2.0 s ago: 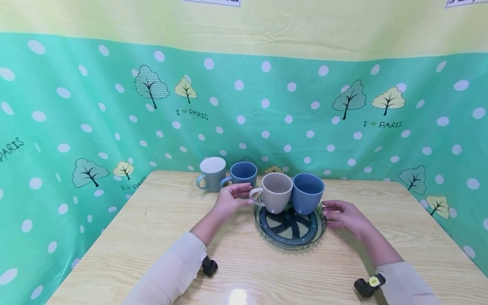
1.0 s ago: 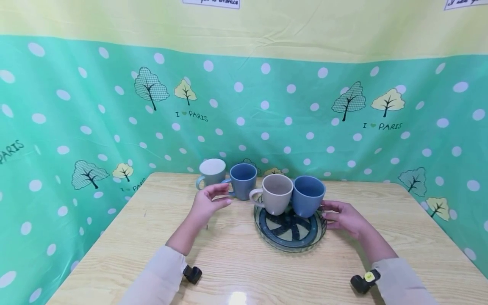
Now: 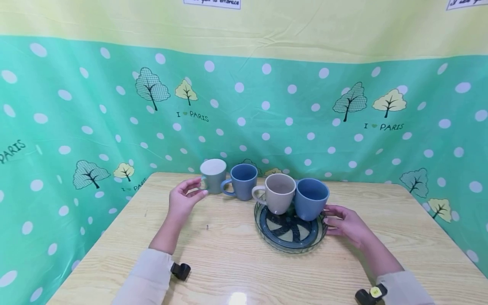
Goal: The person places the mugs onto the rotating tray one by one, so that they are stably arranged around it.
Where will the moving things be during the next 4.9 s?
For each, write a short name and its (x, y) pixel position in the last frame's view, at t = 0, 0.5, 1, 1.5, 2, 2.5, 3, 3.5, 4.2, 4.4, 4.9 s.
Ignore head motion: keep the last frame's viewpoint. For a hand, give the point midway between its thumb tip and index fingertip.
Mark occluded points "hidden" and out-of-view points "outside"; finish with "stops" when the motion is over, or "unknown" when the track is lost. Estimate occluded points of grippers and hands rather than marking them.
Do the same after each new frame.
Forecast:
pale green mug with white inside: (213, 175) (213, 175) (213, 175) (213, 175) (213, 175) (213, 176) (212, 178) (211, 181) (204, 182) (202, 183) (200, 182)
large blue mug: (311, 199) (312, 200) (313, 202) (314, 204) (315, 205) stops
left hand: (199, 186) (192, 184) (191, 182) (193, 184) (196, 185) (197, 185) (195, 187) (193, 190) (185, 192) (183, 192) (181, 193)
right hand: (323, 214) (324, 217) (325, 219) (325, 222) (325, 224) (324, 226) (326, 228) (328, 224) stops

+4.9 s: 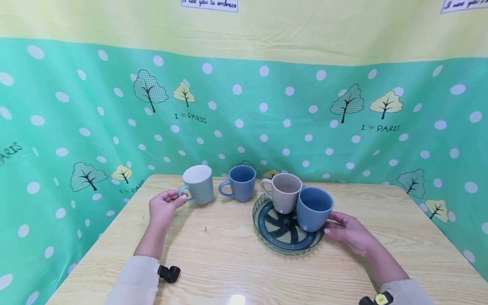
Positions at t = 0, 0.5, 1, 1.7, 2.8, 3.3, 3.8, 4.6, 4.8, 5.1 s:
pale green mug with white inside: (198, 184) (198, 186) (201, 187) (209, 188) (229, 189) (239, 193) (249, 194) (263, 195) (264, 194) (267, 196)
left hand: (179, 195) (178, 197) (179, 198) (188, 199) (205, 199) (215, 201) (226, 203) (241, 204) (243, 204) (246, 207)
right hand: (324, 223) (324, 223) (323, 224) (323, 224) (323, 225) (323, 226) (323, 227) (322, 232) stops

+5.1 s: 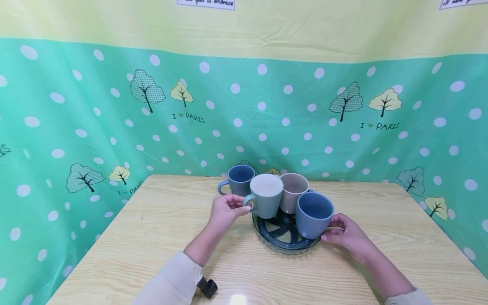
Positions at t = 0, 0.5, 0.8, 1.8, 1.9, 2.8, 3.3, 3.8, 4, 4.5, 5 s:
pale green mug with white inside: (266, 196) (266, 198) (269, 195) (273, 193) (273, 193) (274, 193) (275, 192) stops
large blue mug: (314, 215) (313, 219) (310, 222) (306, 224) (307, 224) (305, 224) (303, 225) (301, 225) stops
beige mug: (294, 192) (296, 192) (300, 191) (305, 191) (305, 191) (306, 191) (307, 193) (309, 194) stops
left hand: (245, 207) (248, 209) (249, 205) (251, 198) (251, 198) (246, 198) (239, 196) (229, 193) (225, 191) (220, 187) (217, 186)
right hand: (322, 231) (322, 230) (323, 229) (322, 220) stops

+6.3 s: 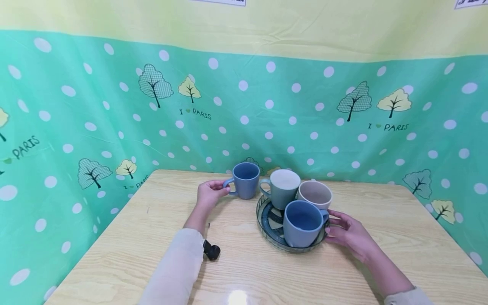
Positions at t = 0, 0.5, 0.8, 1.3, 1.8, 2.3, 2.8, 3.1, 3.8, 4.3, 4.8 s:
pale green mug with white inside: (284, 189) (284, 189) (284, 189) (286, 188) (288, 187) (289, 186) (289, 186) (291, 186) (294, 184) stops
small blue mug: (246, 180) (245, 184) (244, 187) (241, 186) (244, 188) (251, 185) (257, 185) (260, 186) (264, 188) (269, 191) (270, 194)
large blue mug: (303, 224) (303, 224) (303, 224) (300, 225) (297, 224) (296, 224) (295, 224) (295, 224) (292, 223) stops
beige mug: (316, 195) (316, 195) (316, 195) (316, 197) (317, 200) (317, 200) (317, 201) (318, 202) (318, 205) stops
left hand: (225, 187) (224, 192) (221, 194) (219, 195) (221, 196) (226, 194) (233, 195) (235, 196) (241, 201) (247, 206) (250, 211)

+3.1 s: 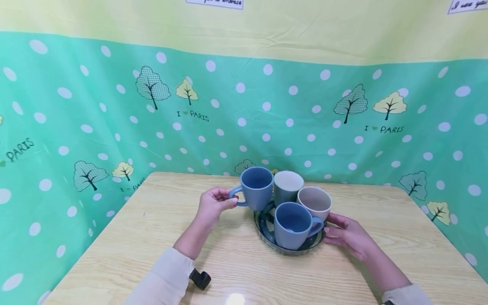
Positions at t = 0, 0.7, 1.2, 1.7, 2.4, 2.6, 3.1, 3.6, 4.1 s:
pale green mug with white inside: (288, 187) (291, 186) (292, 186) (293, 185) (296, 185) (298, 185) (301, 185) (304, 186) (305, 187)
small blue mug: (257, 188) (262, 190) (266, 193) (267, 196) (269, 195) (269, 194) (271, 191) (272, 189) (274, 187)
large blue mug: (292, 225) (289, 225) (288, 225) (287, 224) (286, 224) (284, 223) (281, 222) (279, 220) (277, 219)
beige mug: (315, 203) (316, 206) (315, 207) (316, 208) (316, 210) (316, 212) (315, 215) (314, 217) (313, 219)
left hand: (233, 198) (239, 203) (244, 208) (248, 213) (254, 219) (254, 217) (252, 212) (252, 209) (252, 206)
right hand: (325, 224) (325, 227) (325, 228) (326, 227) (324, 230) (324, 231) (325, 234) stops

